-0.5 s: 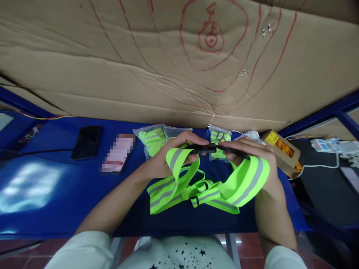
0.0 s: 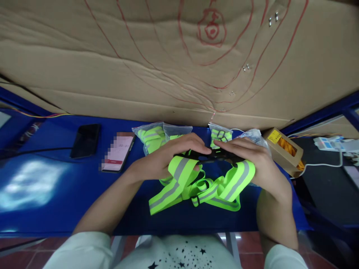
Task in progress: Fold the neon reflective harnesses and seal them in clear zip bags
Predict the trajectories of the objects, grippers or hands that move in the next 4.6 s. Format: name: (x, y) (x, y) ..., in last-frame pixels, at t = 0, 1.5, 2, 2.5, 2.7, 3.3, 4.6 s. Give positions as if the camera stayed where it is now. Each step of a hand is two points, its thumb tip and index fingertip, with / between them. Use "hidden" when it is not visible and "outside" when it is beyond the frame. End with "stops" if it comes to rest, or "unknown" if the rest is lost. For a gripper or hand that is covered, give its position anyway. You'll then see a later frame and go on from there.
neon reflective harness: (203, 179) (216, 156) (203, 159) (193, 154) (191, 161) (194, 159) (208, 145)
left hand: (197, 173)/(212, 155) (209, 180)/(209, 124) (203, 160)/(203, 150) (206, 155)/(202, 135) (203, 148)/(202, 135) (205, 161)/(206, 151) (203, 173)/(204, 175)
right hand: (224, 161)/(213, 143) (230, 137)/(231, 97) (216, 138)/(206, 115) unknown

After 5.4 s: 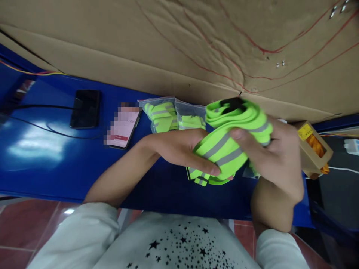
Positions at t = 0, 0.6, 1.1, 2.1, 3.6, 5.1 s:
neon reflective harness: (231, 139) (223, 141) (220, 135) (277, 113) (264, 102) (251, 123)
left hand: (226, 179)/(233, 179) (226, 163)/(226, 165) (232, 165)/(237, 158) unknown
right hand: (233, 130)/(229, 121) (227, 117)/(216, 116) (221, 124)/(222, 124) (316, 93)/(310, 120) (281, 94)/(272, 104) (305, 81)/(280, 85)

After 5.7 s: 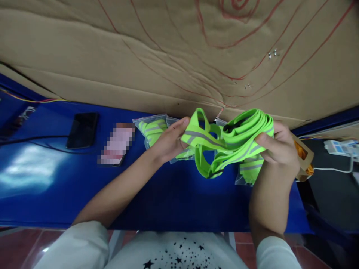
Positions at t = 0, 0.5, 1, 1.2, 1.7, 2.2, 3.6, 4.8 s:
neon reflective harness: (231, 140) (223, 164) (227, 158) (229, 156) (208, 151) (197, 147) (197, 144) (198, 127)
left hand: (192, 119)/(192, 129) (196, 146)/(184, 155) (194, 162)/(211, 153) (204, 170)/(219, 139) (207, 183)/(210, 176) (209, 161)/(210, 150) (208, 157)/(204, 160) (194, 128)/(197, 113)
right hand: (260, 137)/(247, 133) (247, 174)/(231, 160) unknown

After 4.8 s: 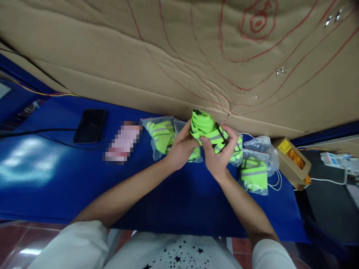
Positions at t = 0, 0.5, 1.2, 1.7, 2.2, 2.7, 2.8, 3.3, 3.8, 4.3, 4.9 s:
neon reflective harness: (208, 131) (205, 130) (205, 130) (184, 156) (187, 164) (194, 173) (193, 173) (190, 167) (185, 157) (191, 161) (194, 163)
clear zip bag: (263, 151) (263, 151) (263, 151) (261, 142) (269, 145) (205, 145) (202, 145) (201, 150) (201, 147) (203, 151) (202, 141)
left hand: (205, 132)/(207, 118) (205, 134)/(200, 114) (211, 140)/(205, 123) (189, 163)/(184, 150) (191, 171)/(190, 156) (195, 185)/(198, 165) (195, 182)/(197, 163) (195, 174)/(193, 160) (187, 163)/(184, 153) (188, 169)/(191, 154) (186, 171)/(188, 151)
right hand: (206, 136)/(222, 126) (210, 131)/(212, 120) (214, 137)/(216, 123) (252, 141)/(261, 146) (255, 139)/(257, 142) (210, 168)/(208, 164) (211, 167)/(208, 163) (211, 170)/(205, 166) (197, 174)/(191, 171) (193, 178)/(184, 175) (192, 177)/(198, 159)

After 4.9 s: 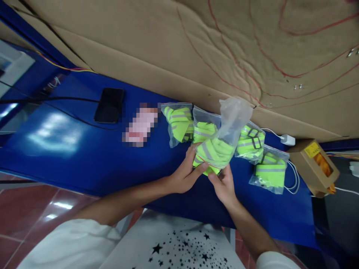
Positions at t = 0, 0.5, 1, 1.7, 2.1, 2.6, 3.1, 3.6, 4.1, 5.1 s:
neon reflective harness: (213, 155) (225, 155) (217, 158) (208, 151) (210, 145) (222, 160) (206, 188) (198, 189) (196, 190) (201, 181)
clear zip bag: (225, 133) (234, 129) (218, 133) (203, 134) (209, 140) (228, 168) (210, 182) (204, 182) (201, 184) (205, 175)
left hand: (206, 163)/(208, 143) (212, 171)/(218, 152) (210, 184)/(208, 136) (203, 160)/(210, 145) (218, 162)/(218, 154) (224, 198)/(233, 196) (217, 177)/(216, 151) (210, 180)/(215, 153) (212, 176)/(216, 160) (202, 150)/(211, 154)
right hand: (211, 170)/(217, 151) (215, 167)/(224, 155) (213, 170)/(221, 155) (213, 163)/(224, 153) (215, 160)/(234, 155) (240, 167)/(242, 157) (230, 188)/(224, 173) (234, 177)/(237, 175) (227, 192)/(221, 182) (230, 174)/(229, 170)

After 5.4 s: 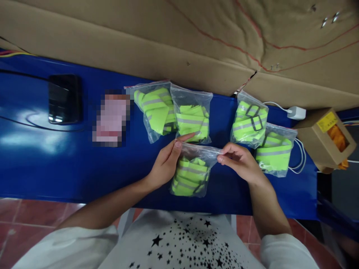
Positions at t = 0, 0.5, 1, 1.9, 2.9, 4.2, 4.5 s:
neon reflective harness: (190, 176) (191, 171) (193, 175) (195, 185) (194, 187) stops
clear zip bag: (193, 170) (194, 164) (196, 168) (196, 179) (195, 182) (195, 185) (195, 185)
left hand: (182, 141)/(193, 136) (184, 142)/(194, 142) (196, 154)/(198, 145) (203, 165)/(206, 153) (196, 150)/(201, 152) (199, 161)/(199, 160) (197, 159)/(197, 160)
right hand: (217, 157)/(221, 157) (220, 147)/(221, 149) (216, 151)/(217, 151) (212, 160)/(214, 162) (209, 159)/(209, 158) (209, 166)/(208, 163) (211, 164)/(210, 164)

